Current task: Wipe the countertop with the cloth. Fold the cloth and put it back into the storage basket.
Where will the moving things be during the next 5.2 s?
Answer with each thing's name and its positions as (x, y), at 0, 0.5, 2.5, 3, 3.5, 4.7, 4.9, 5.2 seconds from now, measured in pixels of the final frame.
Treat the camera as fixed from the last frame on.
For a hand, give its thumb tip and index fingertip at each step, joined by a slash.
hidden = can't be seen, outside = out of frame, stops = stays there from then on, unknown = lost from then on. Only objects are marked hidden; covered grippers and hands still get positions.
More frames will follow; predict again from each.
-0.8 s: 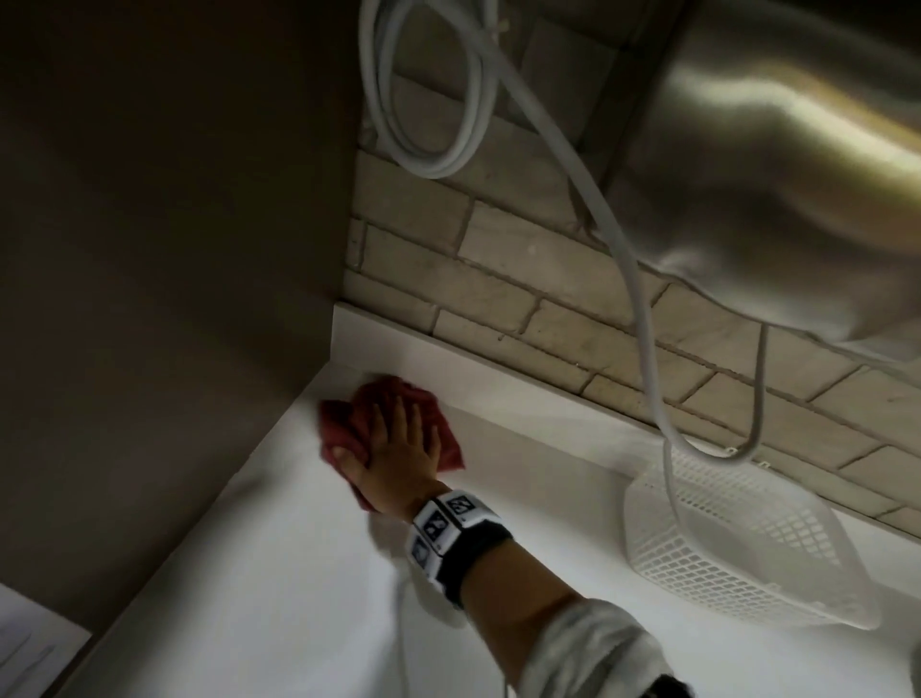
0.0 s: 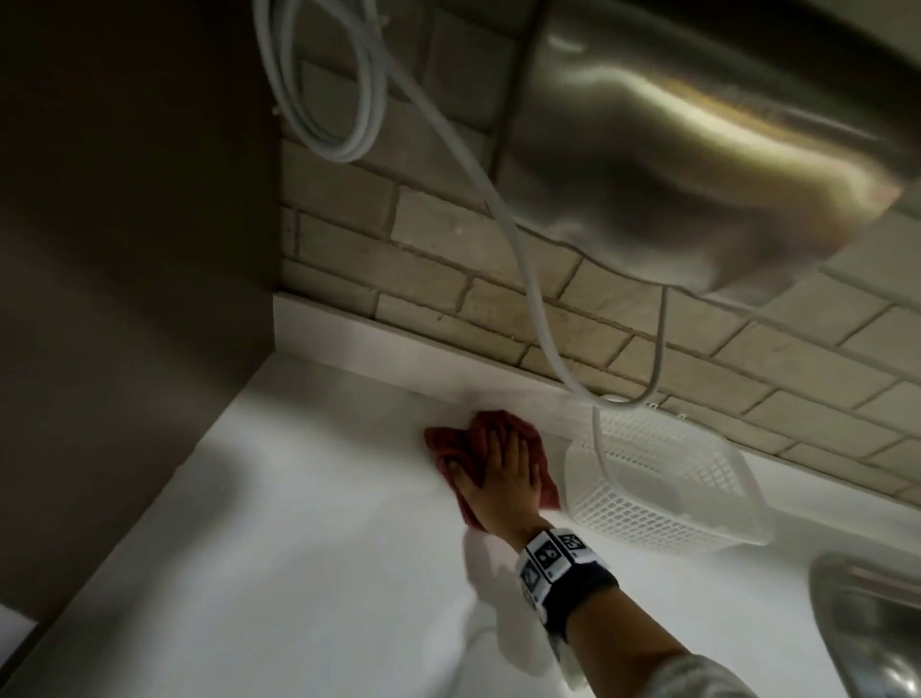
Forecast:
red cloth: hidden hidden hidden hidden hidden (385, 661) (385, 642) (359, 626)

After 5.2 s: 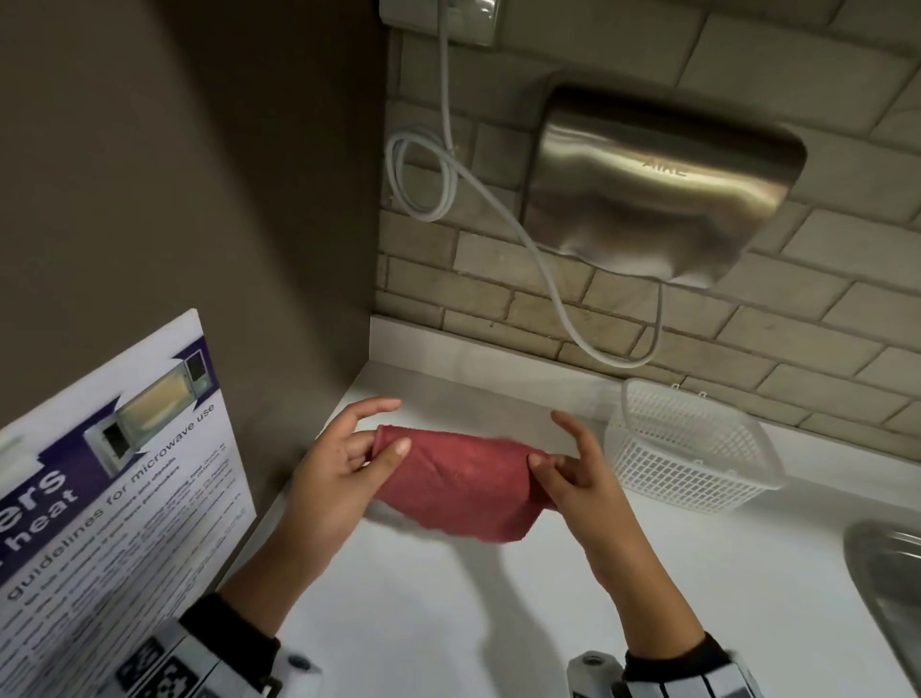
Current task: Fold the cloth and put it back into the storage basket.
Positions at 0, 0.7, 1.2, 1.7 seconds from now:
red cloth: (460, 481) (462, 493) (459, 511) (465, 476)
left hand: (407, 442)/(402, 403) (412, 439)/(408, 437) (411, 447)/(397, 420) (408, 458)/(406, 444)
right hand: (531, 455)/(544, 407) (543, 451)/(538, 465) (528, 461)/(527, 439) (524, 470)/(525, 468)

